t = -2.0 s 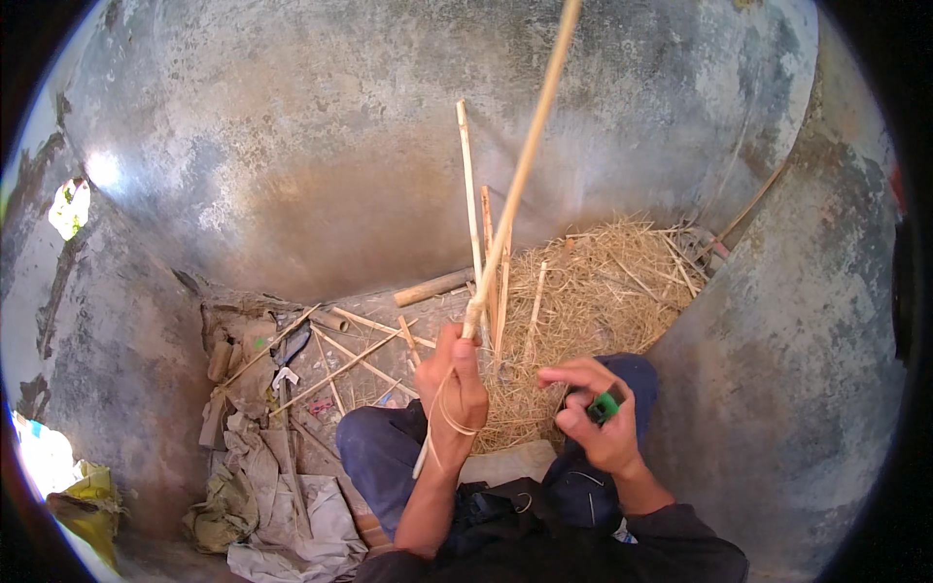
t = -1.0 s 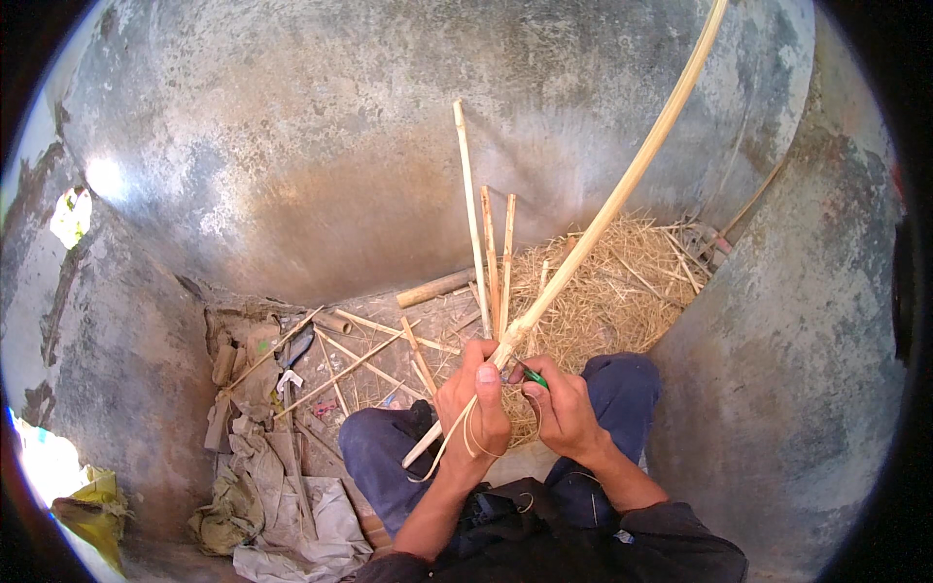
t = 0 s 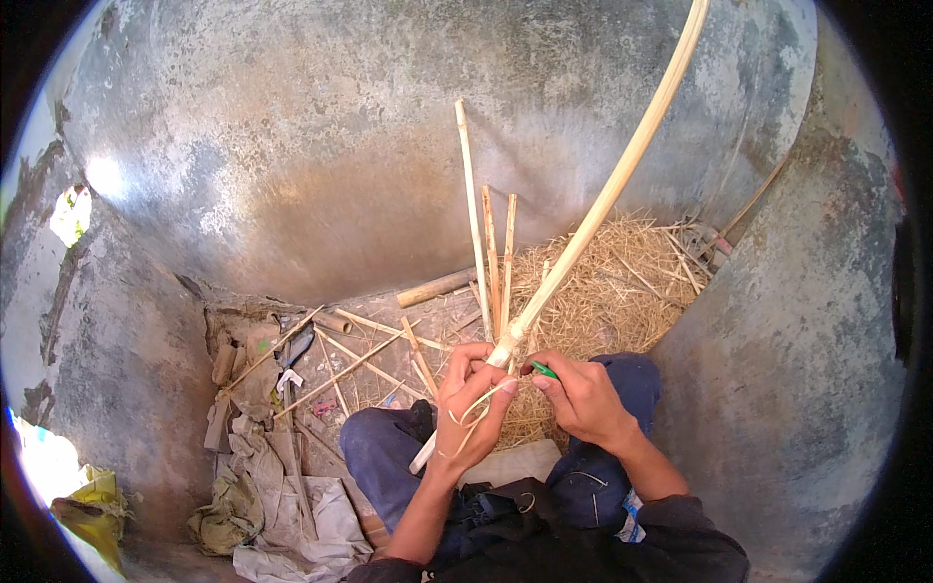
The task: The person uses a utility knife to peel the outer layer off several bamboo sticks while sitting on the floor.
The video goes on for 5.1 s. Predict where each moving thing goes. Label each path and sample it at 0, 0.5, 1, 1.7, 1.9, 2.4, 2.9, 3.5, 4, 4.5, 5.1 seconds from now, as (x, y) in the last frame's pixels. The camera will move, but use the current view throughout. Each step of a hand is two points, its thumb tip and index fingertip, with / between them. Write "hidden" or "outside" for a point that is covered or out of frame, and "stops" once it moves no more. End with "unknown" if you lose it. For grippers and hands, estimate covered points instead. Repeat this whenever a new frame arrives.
long pale bamboo stick: (512, 337) (511, 337) (506, 337) (505, 329) (501, 327) (483, 315) (512, 321) (516, 324) (532, 362) (516, 348) (478, 328)
green utility knife: (542, 370) (539, 375) (531, 372) (519, 360) (515, 359) (531, 343) (543, 334) (530, 349) (556, 368) (564, 350) (595, 316)
left hand: (510, 379)/(506, 381) (505, 379)/(507, 367) (500, 377)/(500, 365) (497, 369)/(499, 364) (496, 367)/(496, 364) (508, 373)/(496, 367) (493, 376)/(502, 366) (501, 362)/(485, 353) (513, 390)/(511, 367) (499, 378)/(489, 366) (486, 352)/(465, 352)
right hand: (533, 379)/(531, 364) (530, 384)/(532, 369) (527, 380)/(534, 368) (518, 369)/(523, 357) (510, 368)/(517, 356) (519, 348)/(515, 346) (511, 349)/(516, 328) (531, 356)/(529, 339) (549, 386)/(546, 381) (542, 370)/(541, 363) (559, 333)/(551, 322)

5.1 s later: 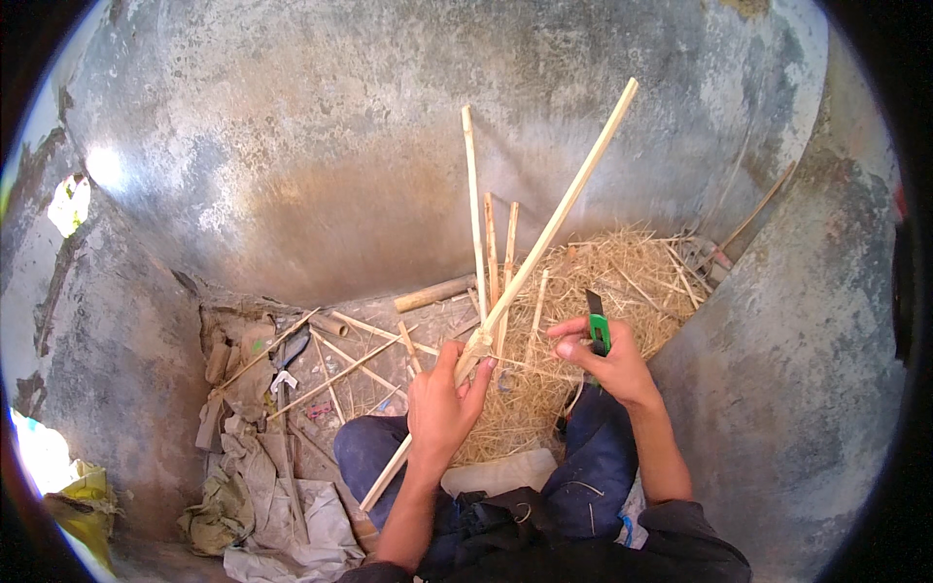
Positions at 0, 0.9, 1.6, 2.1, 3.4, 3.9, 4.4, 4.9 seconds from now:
long pale bamboo stick: (483, 338) (488, 349) (484, 352) (488, 350) (500, 352) (499, 349) stops
green utility knife: (599, 329) (562, 355) (550, 373) (542, 365) (533, 376) (540, 368) (550, 373) (550, 379)
left hand: (490, 362)/(468, 362) (475, 356)/(470, 374) (458, 355)/(470, 382) (487, 374)/(481, 366) (491, 383)/(485, 370) (485, 376)/(479, 382) (492, 382)/(492, 391) (487, 375)/(487, 395)
right hand: (563, 345)/(555, 333) (544, 360)/(537, 349) (520, 374)/(512, 368) (501, 373)/(501, 362) (507, 371)/(509, 373) (504, 372)/(502, 375) (517, 380)/(513, 376) (542, 388)/(537, 374)

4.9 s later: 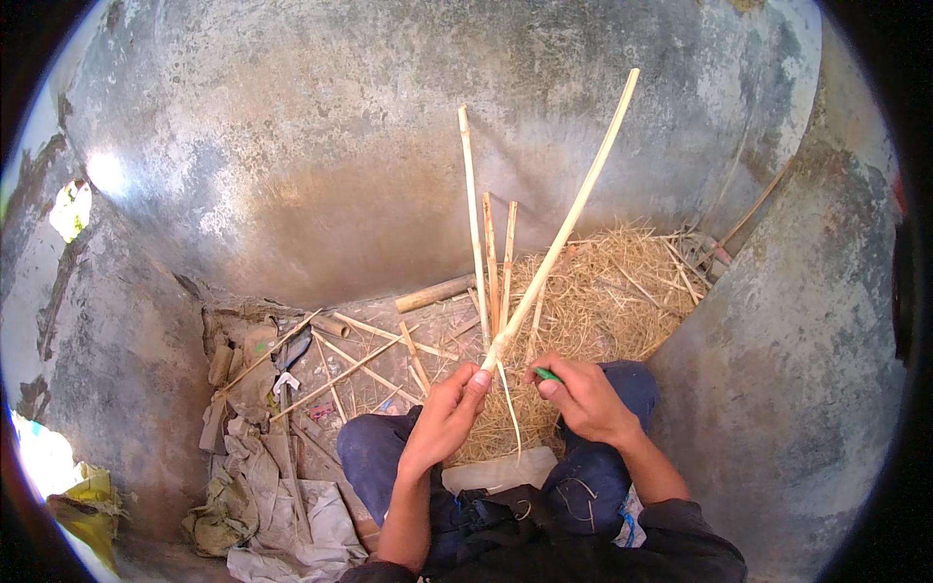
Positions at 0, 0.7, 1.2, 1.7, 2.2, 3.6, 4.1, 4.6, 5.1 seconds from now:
long pale bamboo stick: (501, 343) (503, 342) (505, 344) (513, 344) (513, 348) (451, 323) (526, 331) (530, 284) (547, 283)
green utility knife: (547, 376) (527, 375) (525, 377) (518, 370) (515, 377) (569, 362) (565, 334) (555, 346) (528, 383)
left hand: (484, 373)/(484, 393) (489, 375)/(489, 390) (492, 379)/(484, 389) (501, 380)/(489, 387) (490, 383)/(493, 407) (455, 373)/(453, 366) (505, 393)/(505, 382) (475, 408)/(482, 432) (485, 401)/(487, 438)
right hand: (538, 385)/(534, 371) (521, 385)/(529, 372) (517, 385)/(527, 375) (514, 378)/(523, 369) (511, 381)/(517, 371) (550, 368)/(556, 359) (519, 347)/(520, 333) (542, 358)/(536, 342) (516, 396)/(520, 369)

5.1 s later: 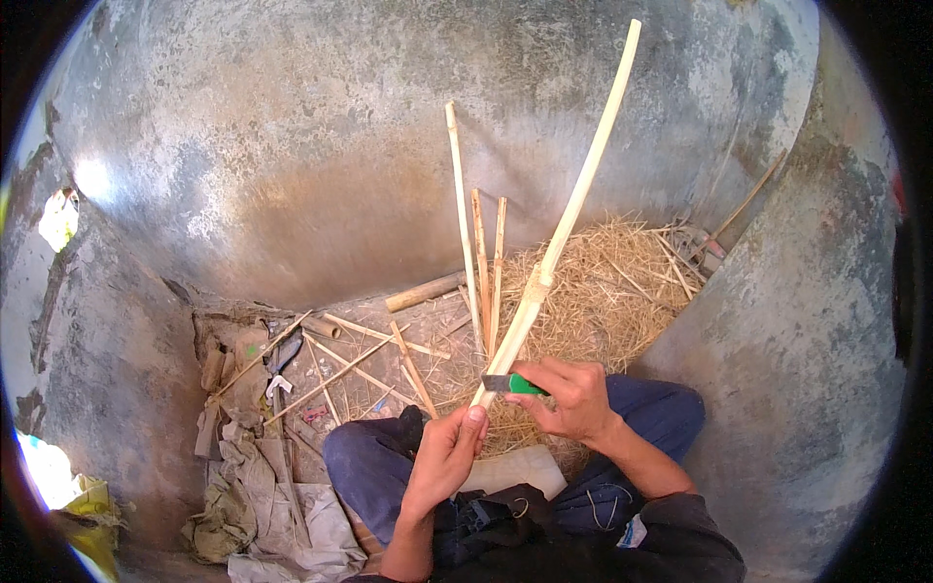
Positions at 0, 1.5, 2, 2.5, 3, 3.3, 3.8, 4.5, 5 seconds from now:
long pale bamboo stick: (539, 283) (529, 306) (524, 317) (531, 302) (523, 315) (520, 311) (526, 301) (549, 291) (559, 262)
green utility knife: (522, 385) (518, 392) (549, 348) (518, 392) (542, 349) (541, 349) (515, 391) (566, 329) (520, 395)
left hand: (478, 405)/(481, 441) (473, 427)/(472, 457) (468, 433)/(469, 466) (478, 425)/(477, 452) (474, 437)/(473, 461) (466, 433)/(468, 463) (470, 427)/(472, 462) (477, 443)/(471, 460) (480, 428)/(470, 442)
right hand: (510, 399)/(513, 371) (504, 406)/(520, 384) (534, 357)/(542, 346) (505, 402)/(518, 381) (530, 357)/(543, 344) (523, 360)/(531, 348) (501, 404)/(517, 384) (547, 339)/(560, 326) (507, 406)/(521, 385)

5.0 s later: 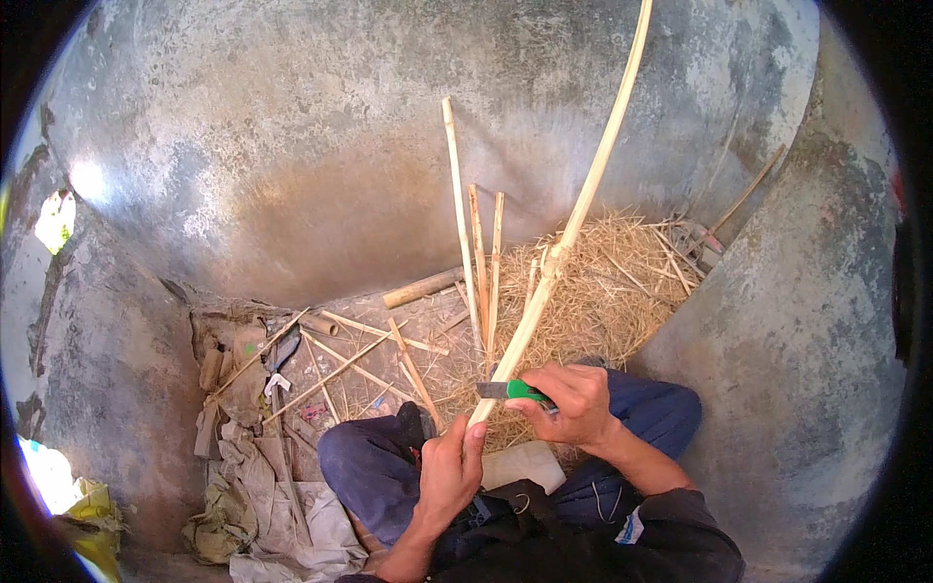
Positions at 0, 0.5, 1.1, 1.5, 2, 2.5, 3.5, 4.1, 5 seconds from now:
long pale bamboo stick: (558, 257) (543, 286) (563, 256) (553, 275) (552, 253) (545, 253) (547, 255) (540, 217) (555, 260)
green utility knife: (520, 391) (568, 312) (527, 381) (580, 312) (539, 353) (513, 392) (584, 291) (508, 392) (586, 306)
left hand: (481, 425)/(470, 438) (474, 442)/(467, 455) (480, 433)/(470, 443) (476, 453)/(464, 465) (479, 436)/(465, 450) (475, 441)/(462, 453) (483, 451)/(479, 466) (491, 416)/(478, 425) (472, 440)/(469, 458)
right hand: (507, 403)/(522, 381) (555, 321)/(570, 307) (515, 390)/(532, 375) (566, 319)/(580, 309) (528, 362)/(543, 348) (503, 402)/(520, 384) (565, 302)/(574, 296) (500, 406)/(513, 389) (570, 310)/(579, 304)

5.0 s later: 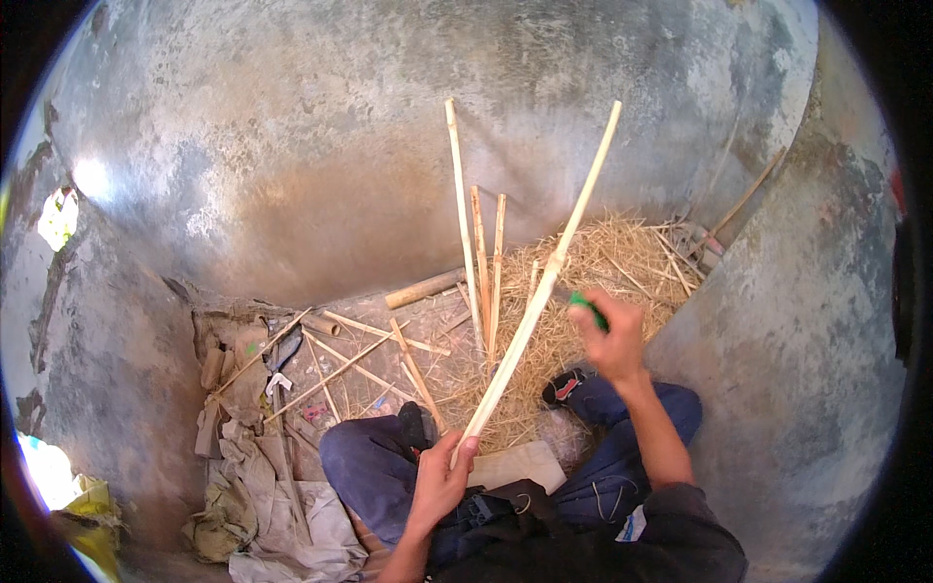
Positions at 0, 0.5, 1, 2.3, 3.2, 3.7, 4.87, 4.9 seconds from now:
long pale bamboo stick: (555, 261) (556, 224) (550, 273) (548, 266) (529, 233) (550, 248) (527, 280) (524, 280)
green utility knife: (586, 306) (519, 386) (570, 295) (572, 280) (536, 330) (574, 287) (546, 306) (545, 310)
left hand: (472, 439)/(470, 457) (492, 420)/(484, 431) (482, 458)/(480, 473) (494, 449)/(483, 463) (486, 439)/(473, 454) (468, 451)/(455, 464) (443, 443)/(428, 431) (445, 440)/(429, 424)
right hand: (570, 310)/(579, 304) (507, 398)/(519, 383) (555, 305)/(565, 301) (562, 285)/(568, 285) (523, 342)/(533, 332) (565, 287)/(569, 291) (521, 312)/(524, 318) (519, 316)/(523, 322)

